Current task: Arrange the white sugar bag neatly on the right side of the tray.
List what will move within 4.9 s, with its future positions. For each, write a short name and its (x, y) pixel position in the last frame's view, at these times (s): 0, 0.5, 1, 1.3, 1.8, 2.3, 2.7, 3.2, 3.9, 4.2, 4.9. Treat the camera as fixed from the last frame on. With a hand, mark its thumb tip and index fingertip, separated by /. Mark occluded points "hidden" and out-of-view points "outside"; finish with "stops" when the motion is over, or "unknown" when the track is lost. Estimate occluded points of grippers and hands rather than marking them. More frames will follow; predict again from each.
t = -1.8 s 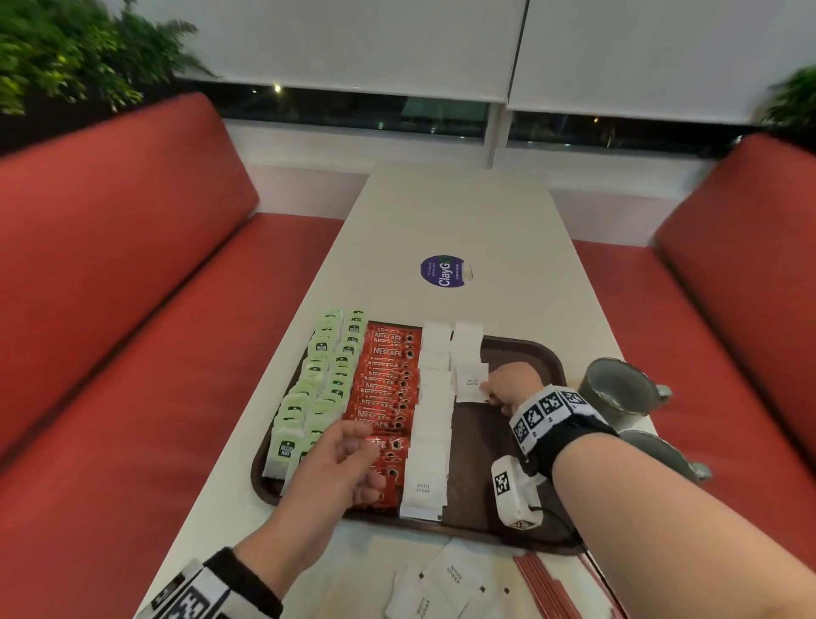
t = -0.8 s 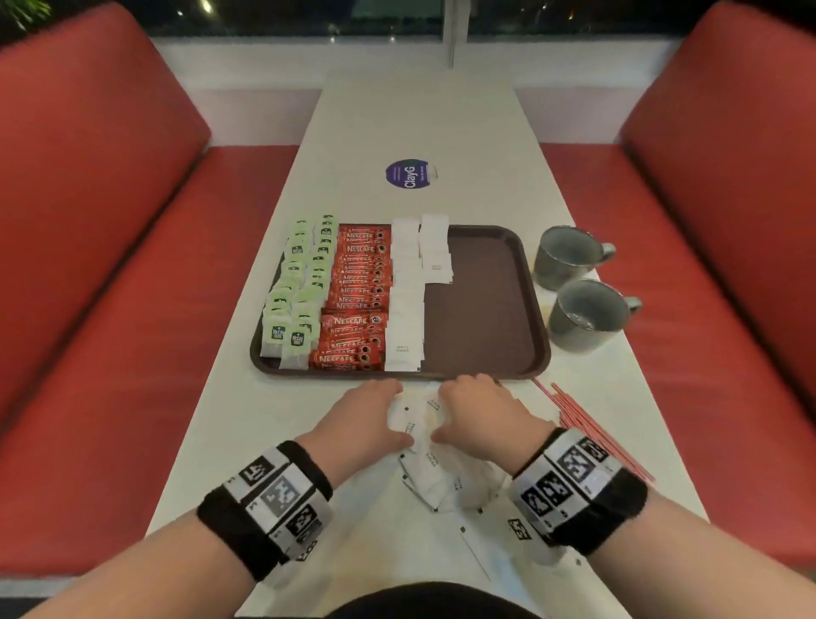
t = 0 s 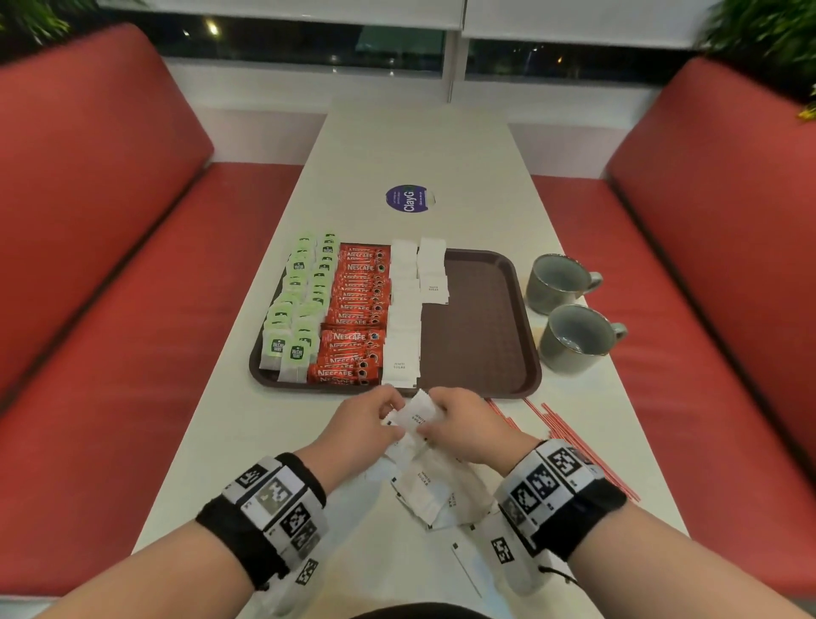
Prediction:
white sugar packet: (418, 412) (419, 345) (443, 292) (439, 302) (434, 283) hidden hidden hidden hidden hidden hidden
white sugar packet: (403, 444) (404, 387) (377, 348) (379, 335) (395, 345) (447, 306) (438, 312) stops
white sugar packet: hidden (385, 452) (385, 452) (385, 452) (385, 452) (385, 452) (385, 452) (385, 452) (391, 449) (370, 438) (377, 390)
left hand: (404, 427)/(404, 410) (399, 363)/(400, 358) (361, 334)/(363, 325) (361, 323)/(365, 317) (395, 321)/(402, 316) (378, 348)/(380, 343) (358, 373)/(358, 366) (397, 443)/(396, 401) (386, 461)/(393, 425) (364, 438)/(373, 419) (373, 398)/(374, 374)
right hand: (419, 424)/(427, 422) (426, 361)/(435, 359) (453, 290)/(456, 288) (451, 298)/(451, 305) (401, 330)/(400, 330) (460, 311)/(460, 310) (449, 316)/(454, 316) (447, 361)/(448, 356) (423, 503)/(405, 448) (422, 484)/(406, 450) (416, 476)/(405, 445)

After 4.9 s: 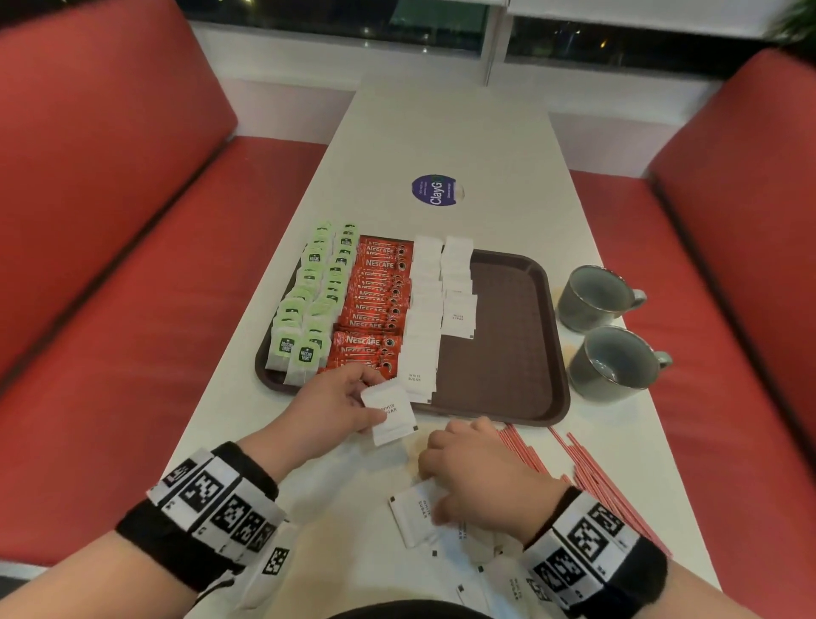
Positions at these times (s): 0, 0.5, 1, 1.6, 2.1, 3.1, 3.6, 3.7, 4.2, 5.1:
white sugar packet: (389, 411) (382, 410) (365, 461) (376, 437) (402, 349) (397, 341) (393, 339) (392, 341) (405, 340) (464, 351)
white sugar packet: (417, 513) (405, 521) (394, 536) (404, 456) (421, 353) (450, 338) (450, 338) (450, 338) hidden hidden
left hand: (384, 416)/(387, 390) (375, 415)/(378, 387) (370, 442)/(375, 425) (384, 408)/(394, 409) (421, 361)/(420, 329) (393, 338)/(392, 317) (391, 333)/(395, 317) (390, 329)/(394, 316) (400, 339)/(407, 329) (406, 342)/(407, 337)
right hand: (425, 507)/(415, 468) (427, 507)/(407, 470) (393, 561)/(404, 493) (410, 458)/(408, 446) (429, 360)/(439, 357) (438, 312)/(439, 327) (481, 325)/(482, 335) (482, 334)/(485, 340) (471, 329)/(472, 341) (483, 354)/(481, 355)

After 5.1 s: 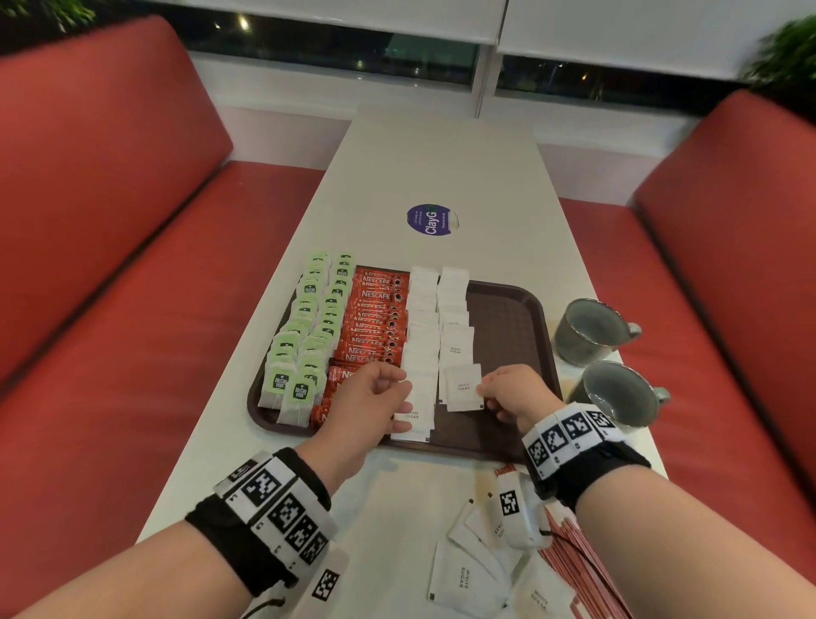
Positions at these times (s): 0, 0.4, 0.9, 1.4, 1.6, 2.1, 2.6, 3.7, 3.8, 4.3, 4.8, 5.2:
white sugar packet: hidden hidden hidden hidden hidden (502, 607) (514, 611) (583, 578) (568, 558) (470, 413) (458, 404) hidden
white sugar packet: hidden hidden hidden hidden hidden hidden (498, 602) (487, 582) (481, 573) (400, 455) (405, 430) (417, 426)
left hand: (405, 380)/(405, 374) (398, 395)/(401, 390) (474, 542)/(474, 494) (473, 561)/(478, 516) (448, 556)/(453, 510) (497, 618)/(495, 562) (495, 595)/(496, 577) (494, 587)/(477, 582) (484, 568)/(466, 575) (398, 453)/(415, 438) (403, 431)/(415, 411) (421, 442)/(428, 410)
right hand: (481, 389)/(480, 390) (477, 393)/(477, 405) (593, 566)/(597, 552) outside outside/(501, 610) outside/(511, 571) outside/(511, 588) (579, 587)/(583, 571) (572, 561)/(569, 547) (481, 406)/(482, 407) (466, 397)/(471, 392) (430, 417)/(435, 419)

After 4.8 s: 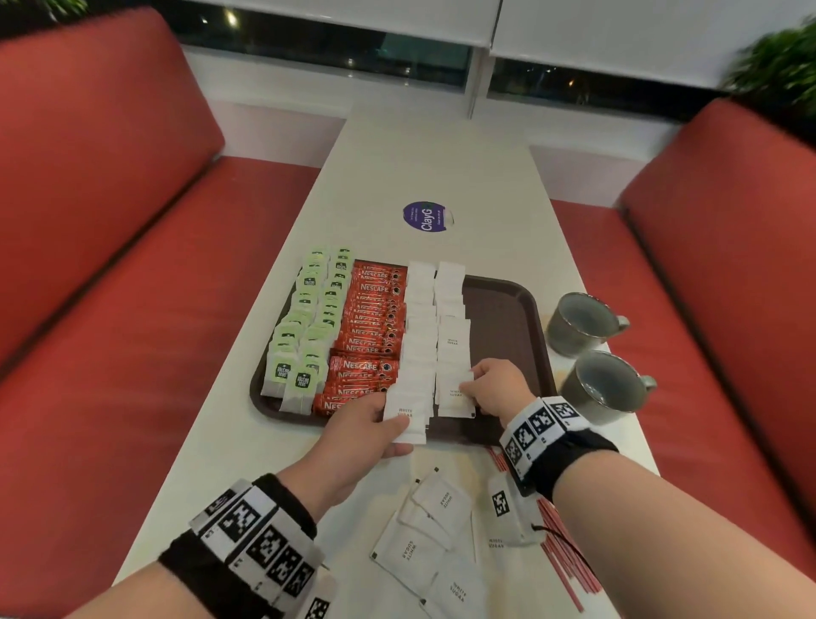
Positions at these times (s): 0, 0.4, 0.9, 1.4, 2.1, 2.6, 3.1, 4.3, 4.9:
white sugar packet: (407, 415) (418, 411) (454, 400) (448, 395) (453, 384) (458, 387) (458, 387) hidden hidden
white sugar packet: (497, 534) (497, 534) (497, 534) (497, 534) (497, 534) (497, 534) (494, 539) (459, 388) (456, 391)
white sugar packet: (442, 499) (442, 499) (442, 499) (442, 499) (442, 499) (442, 499) (444, 500) (400, 392) (421, 388)
left hand: (405, 416)/(417, 397) (422, 427)/(428, 397) (414, 396)/(420, 380) (408, 401)/(419, 395) (414, 388)/(422, 387) (451, 498)/(463, 457) (443, 505)/(450, 470) (395, 388)/(405, 379) (405, 391)/(414, 362)
right hand: (463, 386)/(468, 382) (431, 403)/(435, 404) (463, 398)/(472, 400) (455, 410)/(447, 386) (455, 401)/(454, 370) (501, 558)/(493, 498) (507, 541)/(500, 525) (468, 379)/(467, 376) (458, 390)/(462, 365)

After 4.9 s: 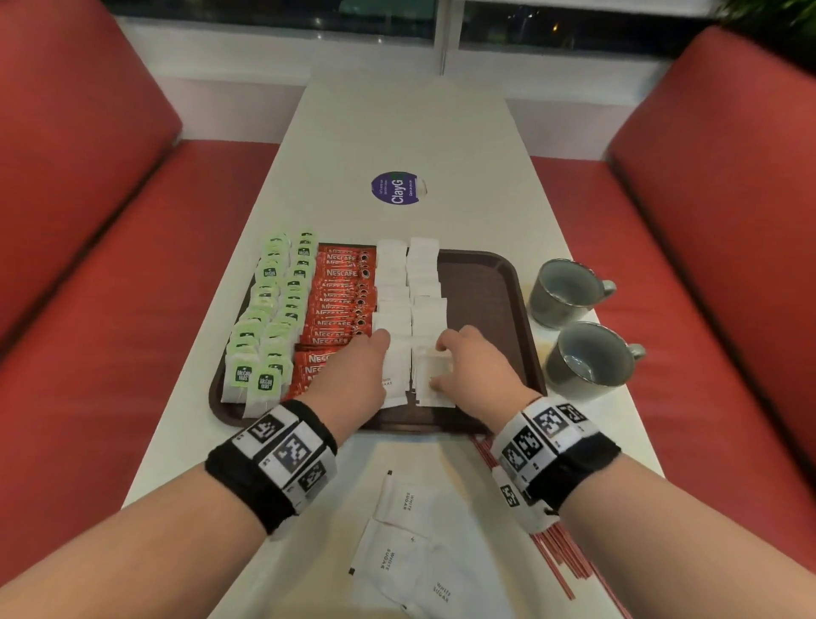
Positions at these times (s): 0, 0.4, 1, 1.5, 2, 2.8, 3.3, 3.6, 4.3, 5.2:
white sugar packet: (407, 500) (407, 500) (407, 500) (410, 498) (376, 491) (360, 440) (388, 367) (398, 364) (389, 381) (390, 398)
white sugar packet: (442, 588) (442, 588) (442, 588) (449, 568) (467, 564) (492, 482) (435, 389) (435, 397) stops
left hand: (377, 384)/(385, 352) (376, 384)/(389, 376) (398, 477)/(411, 442) (390, 497)/(405, 466) (367, 501)/(365, 482) (338, 455)/(344, 447) (367, 385)/(362, 379) (378, 387)/(376, 381) (363, 387)/(359, 379) (385, 561)/(397, 483)
right hand: (434, 377)/(438, 349) (441, 388)/(427, 371) (446, 515)/(443, 482) (431, 608)/(440, 540) (473, 571)/(475, 564) (508, 484)/(508, 491) (444, 378)/(445, 376) (428, 353)/(424, 328) (399, 383)/(402, 363) (455, 545)/(455, 505)

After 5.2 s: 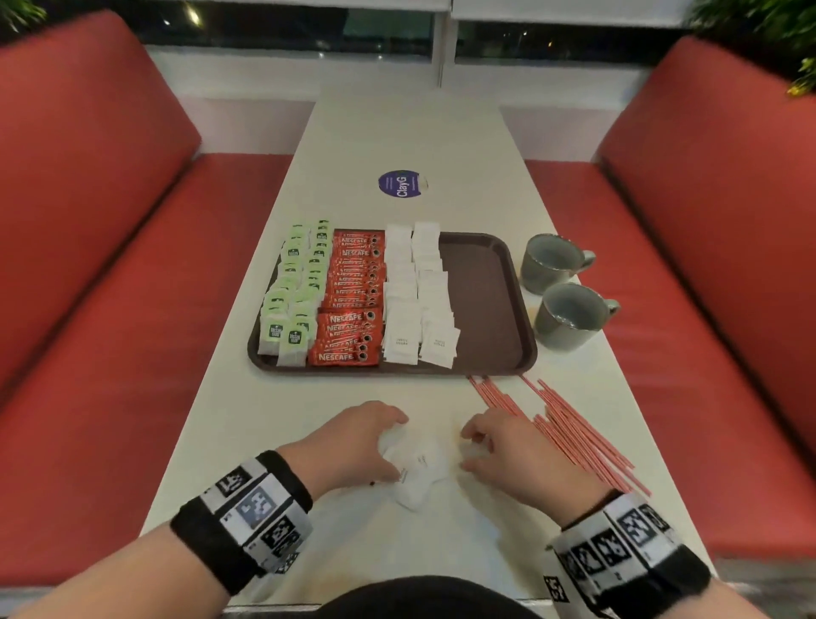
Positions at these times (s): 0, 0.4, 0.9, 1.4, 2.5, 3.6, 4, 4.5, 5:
white sugar packet: (403, 470) (402, 471) (375, 475) (349, 458) (407, 343) (398, 351) stops
white sugar packet: (431, 458) (425, 459) (420, 465) (449, 436) (435, 343) (429, 341) (429, 341) (429, 341) hidden
left hand: (400, 469)/(409, 414) (394, 473)/(407, 436) (361, 478)/(366, 458) (348, 440)/(346, 454) (396, 336)/(399, 315) (401, 296)/(396, 289) (375, 268)/(373, 252) (313, 283)/(311, 268) (354, 352)/(359, 334)
right hand: (458, 454)/(458, 427) (420, 495)/(423, 428) (421, 491)/(427, 441) (466, 445)/(454, 444) (445, 330)/(449, 312) (443, 256)/(444, 264) (442, 229)/(444, 242) (435, 216)/(431, 217) (364, 304)/(360, 308)

